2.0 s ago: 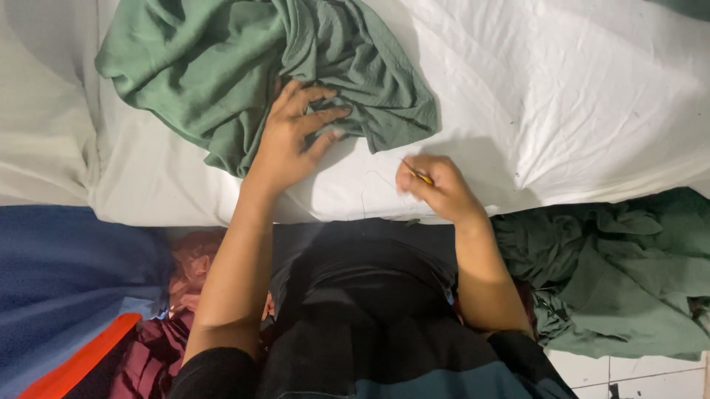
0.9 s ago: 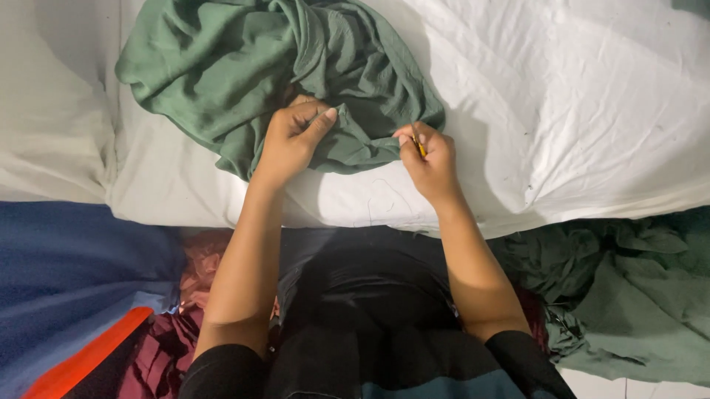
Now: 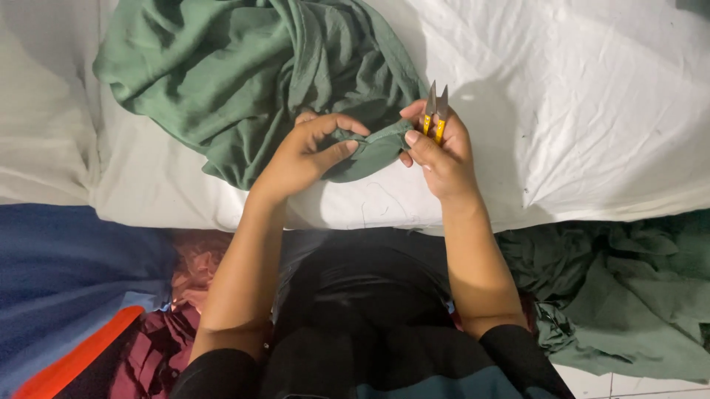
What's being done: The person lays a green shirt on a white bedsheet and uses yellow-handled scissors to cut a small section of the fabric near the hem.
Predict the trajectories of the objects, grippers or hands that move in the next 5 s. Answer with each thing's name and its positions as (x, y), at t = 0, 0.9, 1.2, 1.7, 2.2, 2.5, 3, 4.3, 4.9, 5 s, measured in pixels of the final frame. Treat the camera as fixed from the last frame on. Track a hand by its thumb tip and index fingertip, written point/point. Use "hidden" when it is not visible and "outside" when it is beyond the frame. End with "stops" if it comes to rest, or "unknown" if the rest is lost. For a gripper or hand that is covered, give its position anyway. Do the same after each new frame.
yellow-handled scissors: (435, 115) (430, 113) (422, 117) (378, 163) (430, 157) (409, 140) (402, 127) (383, 156) (376, 158) (376, 158)
left hand: (354, 148)/(362, 132) (348, 159)/(354, 133) (351, 163)/(352, 140) (350, 155)/(352, 139) (353, 157)/(359, 139) (359, 160)/(362, 145) (366, 154)/(363, 127) (359, 142)/(349, 130) (360, 146)/(350, 142) (361, 147)/(350, 143)
right hand: (408, 133)/(407, 112) (402, 122)/(401, 109) (397, 123)/(395, 111) (359, 146)/(359, 143) (395, 152)/(400, 142) (381, 137)/(380, 130) (375, 127)/(375, 134) (384, 161)/(381, 142) (375, 170)/(382, 151) (376, 168)/(381, 150)

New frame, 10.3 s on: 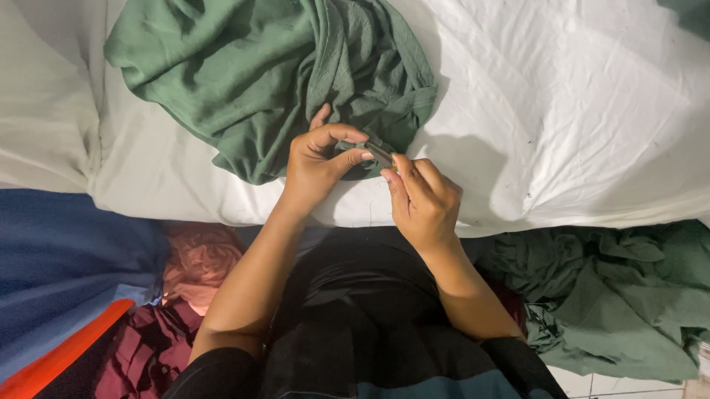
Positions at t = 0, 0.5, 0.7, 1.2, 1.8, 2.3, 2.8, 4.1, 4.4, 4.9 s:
yellow-handled scissors: (387, 160) (390, 162) (390, 161) (393, 161) (393, 161) (396, 163) (388, 161) (409, 153) (426, 144) (452, 128)
left hand: (374, 157)/(364, 138) (370, 152)/(365, 138) (371, 152)/(367, 141) (369, 151)/(364, 142) (368, 152)/(362, 140) (367, 151)/(362, 140) (367, 154)/(363, 144) (360, 148)/(359, 117) (372, 149)/(369, 116) (368, 149)/(371, 146)
right hand: (387, 172)/(395, 156) (390, 174)/(398, 157) (389, 174)/(398, 157) (395, 170)/(401, 156) (394, 171)/(398, 157) (395, 170)/(401, 155) (378, 148)/(378, 144) (405, 159)/(400, 149) (398, 142)/(403, 148) (424, 128)/(426, 141)

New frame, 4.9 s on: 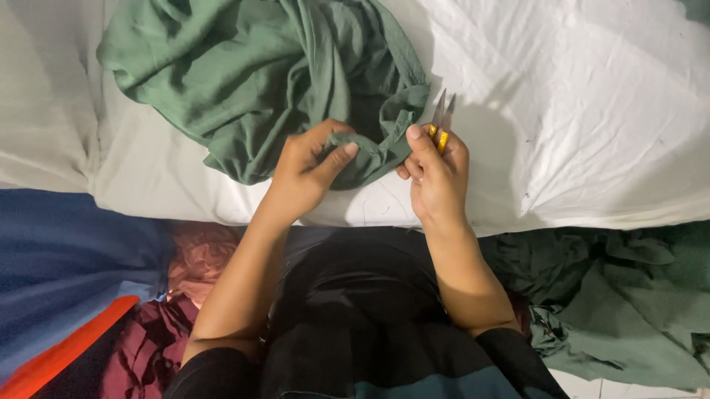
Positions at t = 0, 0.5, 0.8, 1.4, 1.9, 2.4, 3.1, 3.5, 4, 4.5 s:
green shirt: (264, 75) (266, 75) (262, 79) (260, 88) stops
yellow-handled scissors: (440, 126) (445, 132) (413, 156) (414, 161) (414, 135) (414, 155) (405, 142) (416, 155) (399, 158) (410, 153)
left hand: (353, 148)/(357, 146) (348, 133)/(353, 139) (359, 138)/(359, 148) (361, 144)/(358, 132) (388, 163)/(387, 139) (368, 148)/(367, 140) (380, 165)/(378, 142) (378, 164)/(374, 150) (383, 165)/(379, 153) (374, 162)/(370, 153)
right hand: (412, 127)/(415, 140) (418, 129)/(418, 129) (386, 151)/(389, 148) (379, 158)/(388, 144) (394, 145)/(392, 153) (389, 156)/(390, 152) (388, 153)/(380, 151) (389, 157)/(391, 149) stops

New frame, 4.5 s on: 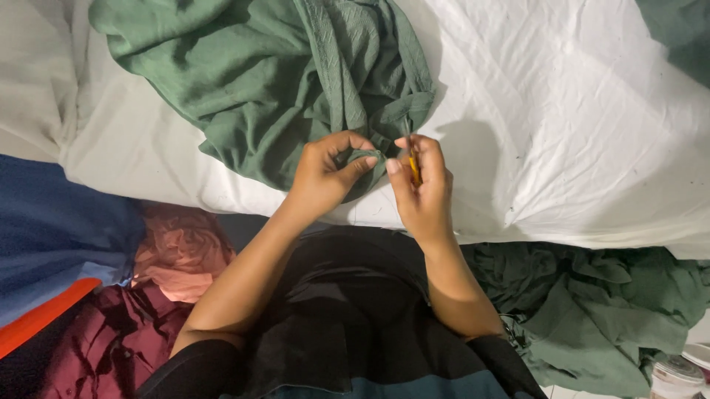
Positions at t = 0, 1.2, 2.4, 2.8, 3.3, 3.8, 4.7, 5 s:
yellow-handled scissors: (413, 158) (392, 171) (397, 169) (391, 171) (391, 170) (392, 171) (424, 166) (396, 173)
right hand: (394, 160)/(398, 150) (392, 180)/(396, 165) (395, 178)/(402, 162) (388, 182)/(398, 165) (387, 179)/(395, 165) (391, 178)/(395, 163) (410, 163)/(406, 160) (399, 182)/(406, 159)

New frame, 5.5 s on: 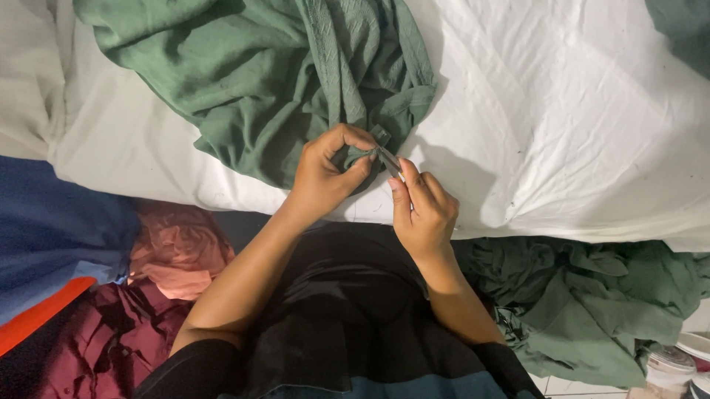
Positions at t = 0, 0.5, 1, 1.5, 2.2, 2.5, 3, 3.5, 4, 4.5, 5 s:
yellow-handled scissors: (396, 168) (395, 168) (396, 169) (396, 168) (401, 168) (406, 169) (425, 169) (408, 176) (394, 174) (392, 173) (397, 170)
left hand: (374, 158)/(375, 150) (373, 160)/(373, 152) (373, 160)/(373, 152) (371, 159)/(373, 152) (376, 159)/(375, 153) (381, 179)/(373, 129) (367, 160)/(369, 133) (368, 156)/(363, 128) (373, 158)/(370, 133) (370, 158)/(367, 136) (370, 154)/(372, 125)
right hand: (395, 178)/(400, 157) (394, 179)/(399, 161) (397, 179)/(399, 162) (396, 179)/(400, 160) (402, 178)/(406, 161) (376, 168)/(384, 150) (401, 163)/(401, 160) (403, 183)/(408, 153) (391, 184)/(401, 156) (391, 181)/(396, 155) (394, 174)/(399, 151)

